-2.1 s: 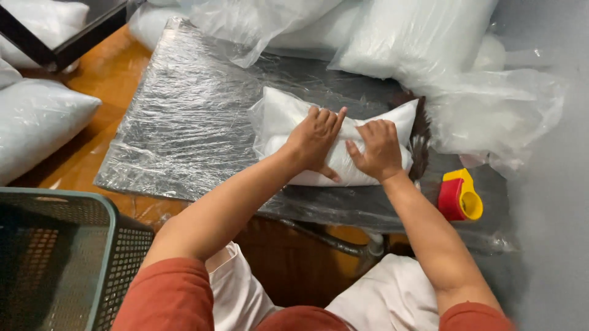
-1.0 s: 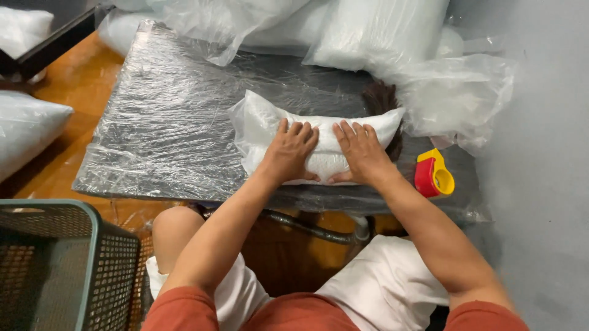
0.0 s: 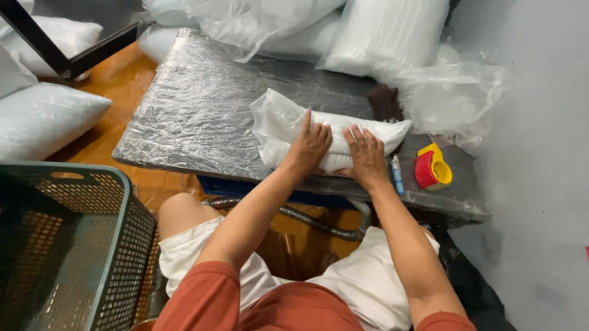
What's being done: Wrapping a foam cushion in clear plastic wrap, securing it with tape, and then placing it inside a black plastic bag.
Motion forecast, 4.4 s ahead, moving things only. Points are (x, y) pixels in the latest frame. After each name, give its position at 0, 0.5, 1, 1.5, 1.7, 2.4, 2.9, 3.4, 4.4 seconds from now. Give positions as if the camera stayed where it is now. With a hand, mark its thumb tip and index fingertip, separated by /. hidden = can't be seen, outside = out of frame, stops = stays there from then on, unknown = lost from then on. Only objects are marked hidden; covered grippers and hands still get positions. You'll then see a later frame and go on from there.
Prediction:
white foam cushion in clear plastic wrap: (329, 138) (328, 132) (323, 136) (316, 137) (316, 136) (317, 133) (316, 134) (317, 133) (307, 135)
red and yellow tape dispenser: (433, 168) (433, 168) (433, 168) (433, 168) (433, 168) (430, 162) (434, 174) (470, 128) (362, 113)
left hand: (320, 170)/(331, 128) (323, 169)/(328, 122) (314, 171)/(330, 126) (310, 170)/(325, 134) (313, 168)/(328, 134) (313, 156)/(326, 136) stops
right hand: (340, 174)/(345, 130) (341, 170)/(344, 123) (341, 171)/(339, 128) (331, 166)/(335, 134) (332, 165)/(336, 133) (411, 147)/(433, 140) (418, 176)/(433, 181) (477, 109)/(463, 114) (360, 85)/(349, 90)

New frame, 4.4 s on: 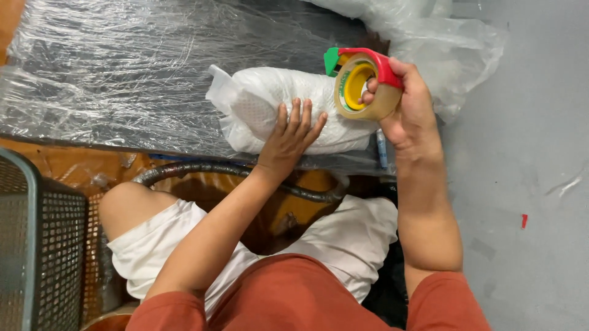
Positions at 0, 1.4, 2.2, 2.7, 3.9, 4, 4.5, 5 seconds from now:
white foam cushion in clear plastic wrap: (299, 110) (303, 105) (304, 93) (307, 108) (307, 111) (306, 110) (309, 112) (311, 116)
red and yellow tape dispenser: (365, 83) (335, 95) (316, 180) (311, 195) (418, 143) (413, 134) stops
left hand: (305, 132)/(326, 114) (303, 118)/(311, 98) (296, 99)/(306, 80) (298, 157)/(311, 106) (306, 157)/(313, 108) (305, 158)/(313, 110) (309, 157)/(314, 112) (307, 157)/(311, 116)
right hand: (391, 60)/(373, 64) (337, 82)/(333, 90) (323, 190)/(321, 183) (320, 203)/(316, 198) (406, 149)/(419, 152) (402, 143)/(415, 142) (438, 112)/(455, 100) (290, 88)/(301, 73)

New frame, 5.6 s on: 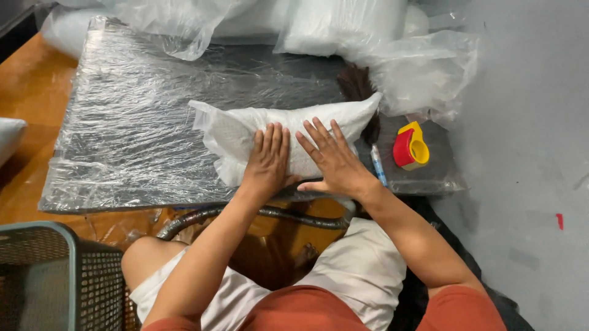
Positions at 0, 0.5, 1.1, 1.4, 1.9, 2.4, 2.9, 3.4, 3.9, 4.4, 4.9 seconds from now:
white foam cushion in clear plastic wrap: (290, 143) (286, 137) (294, 157) (287, 159) (299, 151) (291, 138) stops
black plastic bag: hidden hidden hidden hidden (466, 242) (438, 248) (442, 243) (387, 224) (300, 214) (238, 236) (225, 235)
left hand: (298, 183)/(287, 131) (297, 179)/(286, 126) (306, 198)/(295, 164) (335, 155)/(325, 125) (333, 142)/(313, 107) (316, 138)/(313, 125) (301, 189)/(304, 184) (334, 232)/(336, 235) (260, 236)/(261, 248) (198, 252)/(203, 258) (178, 245)/(174, 221)
right hand: (296, 192)/(294, 134) (296, 178)/(294, 132) (328, 160)/(341, 128) (329, 162)/(343, 132) (366, 200)/(376, 183) (443, 267)/(444, 266) (449, 250)/(452, 247) (309, 281)/(313, 266) (324, 224)/(322, 224) (318, 218)/(319, 205) (300, 209)/(300, 205)

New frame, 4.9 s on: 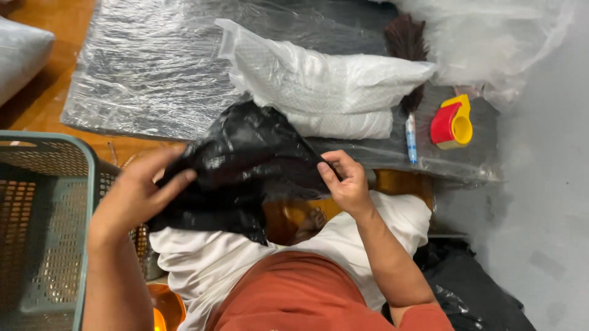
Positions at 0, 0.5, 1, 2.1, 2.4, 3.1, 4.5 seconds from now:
white foam cushion in clear plastic wrap: (322, 89) (322, 89) (322, 89) (322, 89) (322, 89) (318, 87) (316, 201)
black plastic bag: (241, 170) (235, 132) (190, 154) (171, 85) (160, 43) (180, 31) (261, 83)
left hand: (191, 176)/(191, 151) (241, 171)/(242, 168) (155, 156)/(164, 161) (173, 155)/(171, 147) (97, 94)/(43, 64) (139, 59)/(126, 60) (243, 94)/(227, 79)
right hand: (321, 166)/(322, 162) (249, 198)/(246, 193) (224, 226)/(236, 203) (227, 113)/(222, 97) (250, 69)/(237, 69) (309, 137)/(317, 61) (367, 226)/(333, 168)

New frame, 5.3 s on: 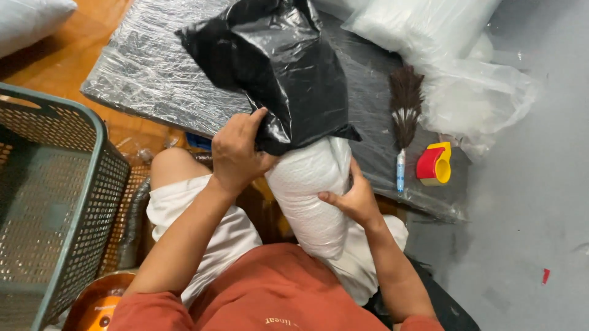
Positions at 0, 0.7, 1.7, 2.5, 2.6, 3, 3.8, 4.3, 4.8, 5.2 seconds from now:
white foam cushion in clear plastic wrap: (311, 179) (317, 147) (342, 124) (350, 128) (351, 129) (339, 147) (332, 159) (318, 161) (311, 158) (308, 161)
black plastic bag: (281, 74) (315, 47) (367, 40) (375, 53) (376, 54) (390, 66) (396, 64) (391, 65) (386, 70) (371, 78)
left hand: (281, 138)/(265, 110) (277, 104)/(272, 76) (322, 80)/(294, 29) (345, 113)/(309, 47) (345, 114)/(310, 47) (347, 136)/(322, 59) (346, 158)/(307, 61) (331, 163)/(299, 81) (295, 112)/(297, 106) (289, 121)/(286, 120)
right hand: (316, 194)/(346, 150) (333, 160)/(357, 133) (331, 149)/(381, 114) (414, 103)/(417, 104) (408, 109)/(416, 106) (385, 137)/(396, 125) (434, 113)/(418, 82) (390, 117)/(382, 105) (366, 142)/(369, 133) (366, 148)/(372, 138)

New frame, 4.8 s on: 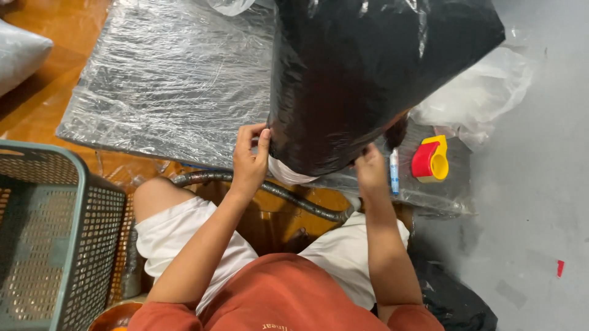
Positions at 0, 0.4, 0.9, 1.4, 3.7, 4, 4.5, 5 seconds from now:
white foam cushion in clear plastic wrap: (293, 175) (292, 176) (295, 178) (299, 172) (303, 140) (307, 122) (305, 132) (318, 133)
black plastic bag: (359, 74) (346, 82) (339, 80) (323, 77) (321, 71) (321, 61) (313, 75) (322, 75)
left hand: (267, 132)/(269, 125) (265, 139)/(263, 138) (301, 167)/(259, 98) (305, 153)/(262, 98) (297, 120)/(263, 87) (291, 124)/(266, 96) (291, 134)/(266, 121) (312, 135)/(276, 118)
right hand: (352, 148)/(354, 138) (353, 153)/(358, 142) (339, 155)/(353, 107) (322, 149)/(334, 113) (315, 117)/(339, 101) (340, 130)/(345, 109) (334, 134)/(344, 118) (343, 111)/(345, 104)

